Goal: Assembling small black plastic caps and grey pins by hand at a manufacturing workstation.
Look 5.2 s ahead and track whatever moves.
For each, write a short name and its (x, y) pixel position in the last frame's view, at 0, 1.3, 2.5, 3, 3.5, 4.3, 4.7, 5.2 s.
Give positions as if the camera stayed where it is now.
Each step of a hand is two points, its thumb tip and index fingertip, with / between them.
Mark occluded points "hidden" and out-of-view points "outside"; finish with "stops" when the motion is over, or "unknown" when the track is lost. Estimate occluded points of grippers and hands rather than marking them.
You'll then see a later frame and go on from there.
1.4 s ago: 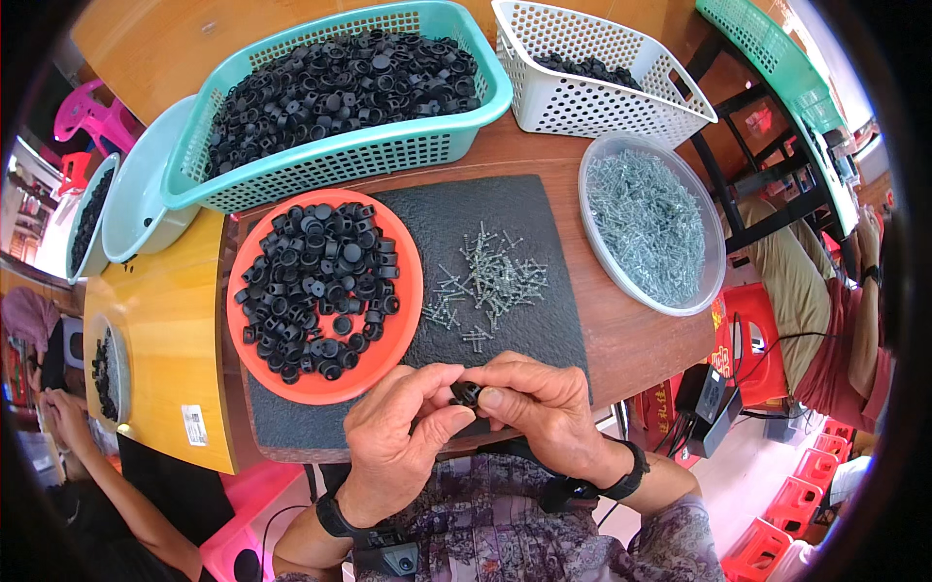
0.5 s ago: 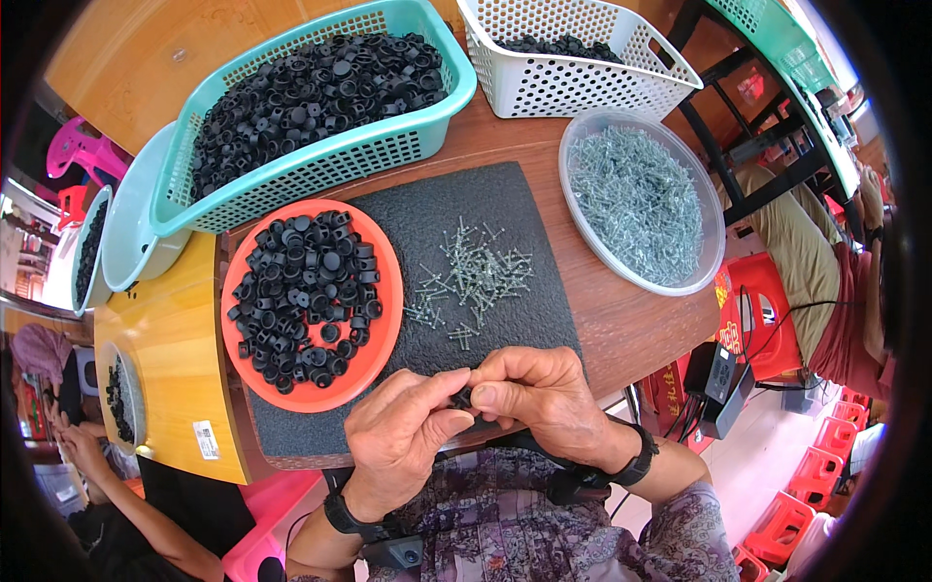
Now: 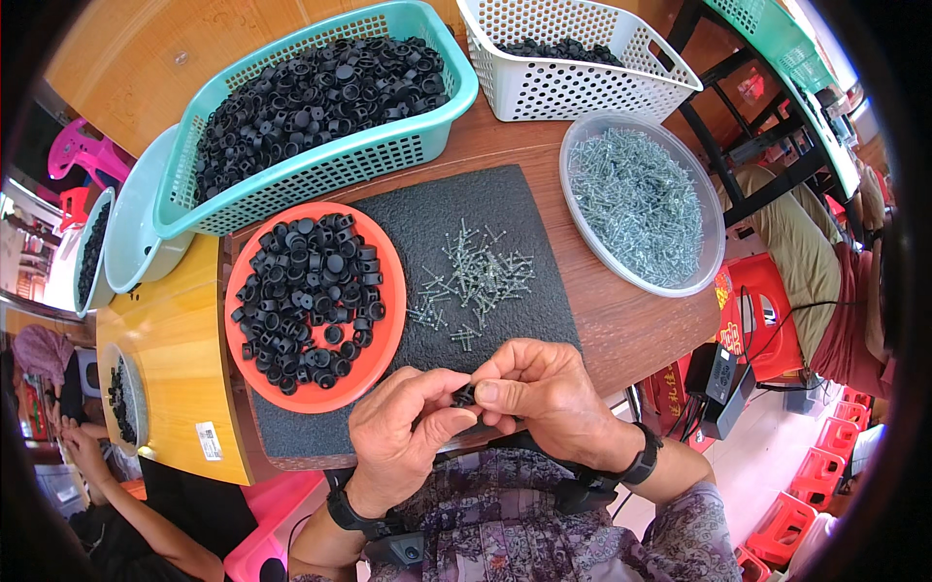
small black plastic insert: hidden hidden hidden hidden hidden (335, 349) (433, 415) hidden
left hand: (477, 409)/(460, 377) (471, 413)/(455, 382) (412, 418)/(390, 382) (291, 336)/(278, 308) (316, 324)/(313, 300) (343, 359)/(330, 345) (435, 422)/(432, 404) (446, 408)/(444, 389)
right hand: (481, 386)/(477, 384) (477, 407)/(475, 362) (560, 229)/(561, 207) (604, 59)/(608, 37) (592, 163)/(591, 148) (563, 289)/(559, 282) (494, 358)/(478, 342) (495, 355)/(480, 341)

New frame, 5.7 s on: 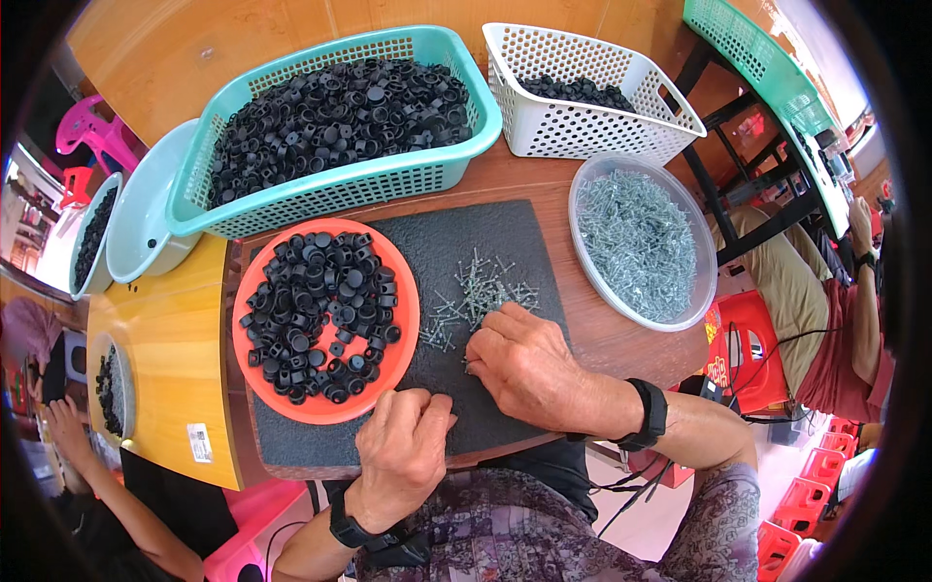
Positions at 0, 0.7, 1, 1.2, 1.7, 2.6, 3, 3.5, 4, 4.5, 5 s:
small black plastic insert: hidden hidden hidden (450, 407) (452, 406) (461, 417) (466, 421) (418, 434) (400, 417) (428, 414) (445, 416)
grey metal pin: hidden hidden hidden (477, 376) (484, 404) hidden hidden (431, 434) (408, 415) (435, 410) (452, 414)
black plastic cap: hidden hidden hidden hidden hidden hidden hidden hidden (431, 394) (470, 412) (480, 414)
left hand: (443, 425)/(444, 402) (452, 413)/(445, 395) (458, 397)/(446, 398) (418, 403)/(407, 390) (450, 416)/(447, 401) (472, 436)/(475, 415) (475, 441)/(464, 418) (423, 445)/(417, 425) (402, 424)/(400, 409) (424, 421)/(429, 403) (444, 426)/(444, 405)
right hand: (485, 366)/(490, 362) (496, 407)/(502, 396) (483, 405)/(489, 393) (502, 382)/(502, 373) (502, 407)/(505, 391) (487, 426)/(484, 402) (479, 427)/(480, 410) (396, 347)/(408, 328) (434, 418)/(427, 385) (468, 430)/(473, 397) (484, 431)/(488, 397)

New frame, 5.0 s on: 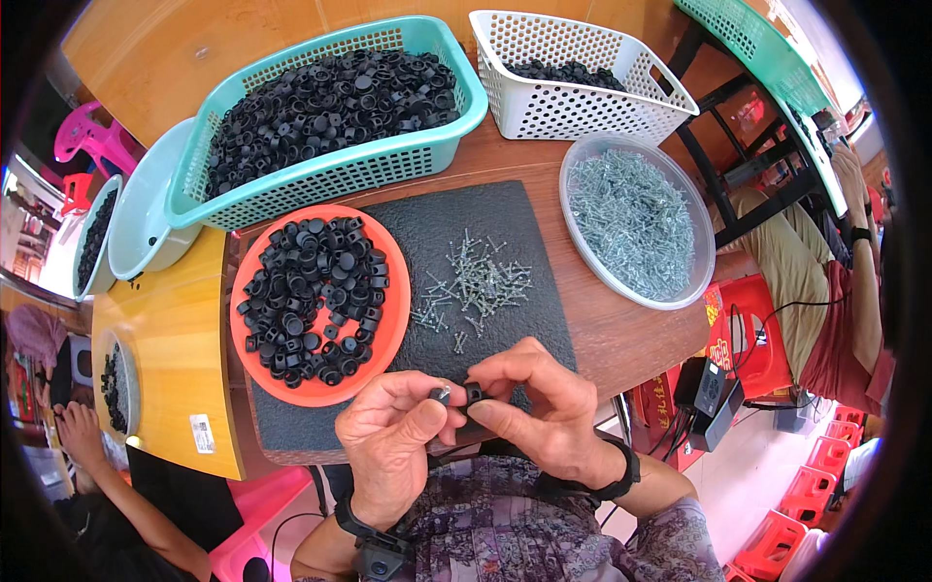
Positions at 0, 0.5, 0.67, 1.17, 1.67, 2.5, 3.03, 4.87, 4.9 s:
black plastic cap: (473, 393) (474, 388) (469, 391) (464, 394) (465, 396) (461, 408) (464, 411) (463, 420) (463, 419)
left hand: (436, 404)/(437, 385) (456, 408)/(439, 383) (454, 410)/(435, 387) (462, 410)/(438, 393) (465, 413)/(440, 399) (475, 429)/(456, 387) (483, 434)/(461, 396) (491, 438)/(461, 403) (490, 438)/(460, 405)
right hand: (478, 411)/(480, 375) (488, 392)/(470, 369) (484, 394)/(467, 370) (483, 398)/(466, 375) (479, 401)/(466, 375) (475, 413)/(468, 398) (476, 414)/(474, 402) (477, 420)/(482, 402) (476, 421)/(483, 402)

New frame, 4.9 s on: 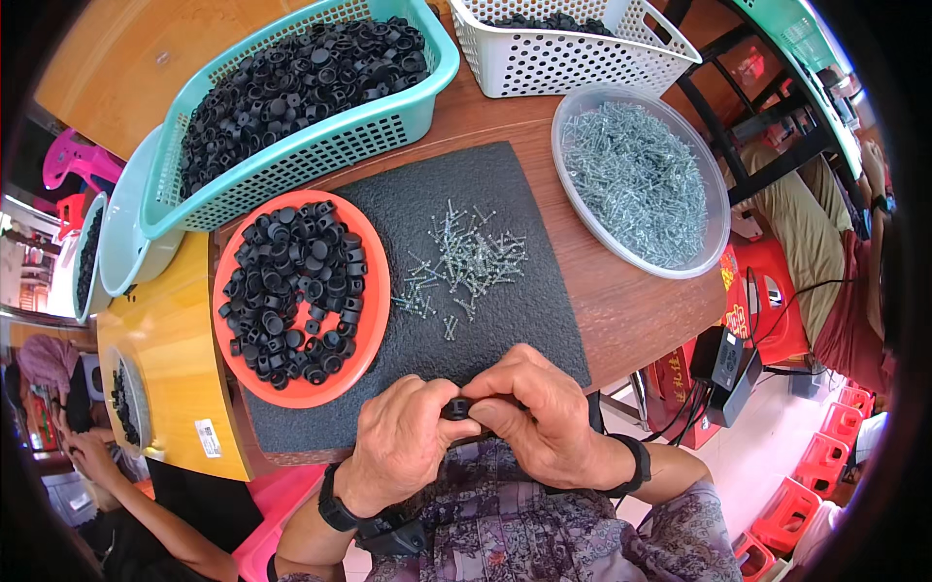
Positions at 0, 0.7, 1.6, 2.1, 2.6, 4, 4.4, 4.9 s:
black plastic cap: (457, 409) (447, 407) (488, 379) (584, 11) hidden hidden hidden hidden
small black plastic insert: (313, 326) (313, 326) (313, 326) hidden hidden (451, 386) (438, 391) (438, 392)
left hand: (489, 427)/(453, 393) (483, 433)/(449, 399) (455, 420)/(429, 395) (320, 329)/(303, 331) (332, 327)/(316, 320) (444, 401)/(445, 371) (432, 399)/(429, 380) (433, 400)/(429, 384)
right hand: (472, 411)/(477, 390) (447, 451)/(457, 393) (489, 398)/(485, 365) (578, 23)/(592, 7) (554, 160)/(555, 133) (464, 394)/(475, 383) (470, 337)/(470, 325) (471, 333)/(475, 323)

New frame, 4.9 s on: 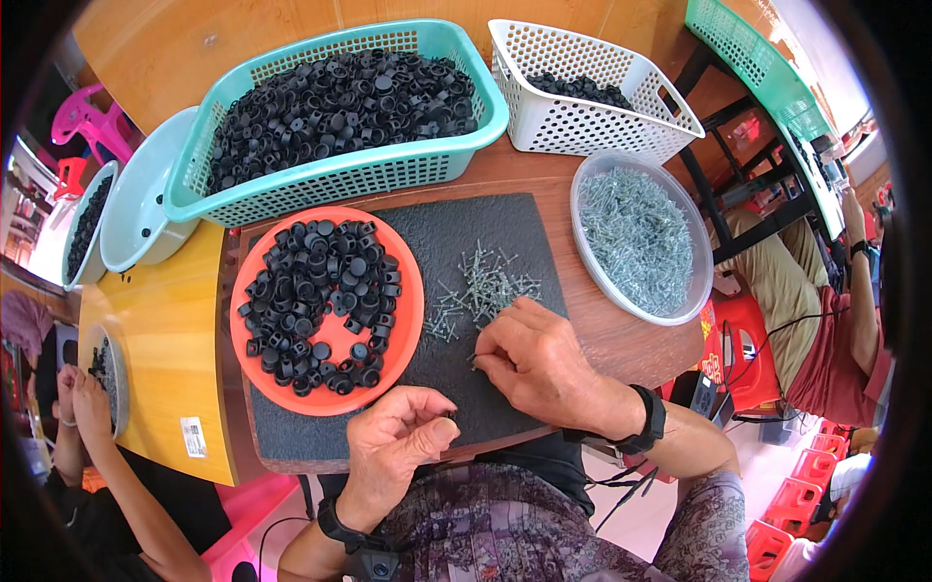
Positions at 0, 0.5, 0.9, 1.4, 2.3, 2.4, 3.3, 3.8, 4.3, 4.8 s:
small black plastic insert: (449, 416) (450, 416) (450, 415) (449, 415) (452, 407) (452, 408) (453, 419) (451, 452) (450, 452) (431, 416)
grey metal pin: hidden hidden hidden (472, 361) (466, 409) (466, 410) (466, 419) (465, 455) (465, 455) (441, 417)
black plastic cap: hidden hidden hidden hidden hidden hidden hidden hidden (391, 370) (464, 410)
left hand: (452, 420)/(444, 407) (453, 418)/(443, 406) (451, 418)/(443, 404) (452, 419)/(444, 405) (450, 416)/(449, 391) (451, 416)/(448, 392) (450, 428)/(449, 406) (449, 456)/(454, 433) (448, 456)/(452, 437) (430, 432)/(425, 400)
right hand: (485, 364)/(493, 354) (501, 377)/(486, 367) (496, 363)/(483, 355) (501, 364)/(496, 358) (489, 411)/(496, 404) (489, 412)/(496, 404) (478, 369)/(477, 351) (405, 399)/(398, 372) (399, 383)/(384, 358) (471, 431)/(462, 402)

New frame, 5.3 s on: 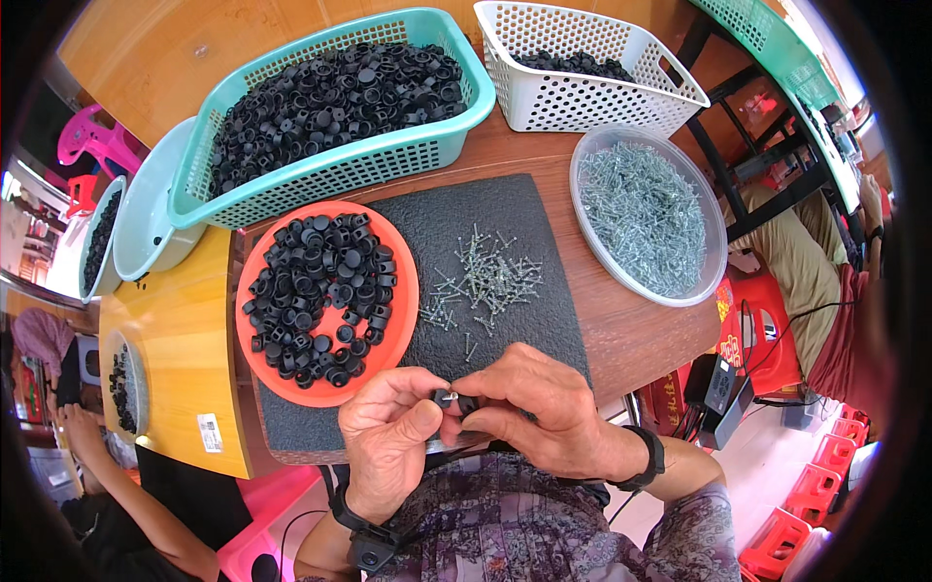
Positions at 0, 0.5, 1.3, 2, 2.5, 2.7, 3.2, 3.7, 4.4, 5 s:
black plastic cap: (467, 404) (469, 409) (483, 393) (476, 393) (474, 393) (473, 393) (463, 401) (471, 407) (458, 406) (455, 411)
left hand: (428, 407)/(436, 383) (429, 406)/(438, 383) (456, 415)/(447, 385) (474, 414)/(451, 393) (477, 412)/(451, 391) (474, 412)/(449, 393) (469, 420)/(449, 376) (477, 426)/(466, 387) (468, 427)/(456, 395) (479, 424)/(451, 398)
right hand: (473, 423)/(466, 388) (473, 423)/(465, 387) (497, 388)/(472, 377) (489, 394)/(473, 374) (487, 396)/(471, 376) (486, 395)/(471, 375) (478, 408)/(468, 386) (482, 409)/(482, 395) (480, 423)/(484, 387) (453, 443)/(468, 389)

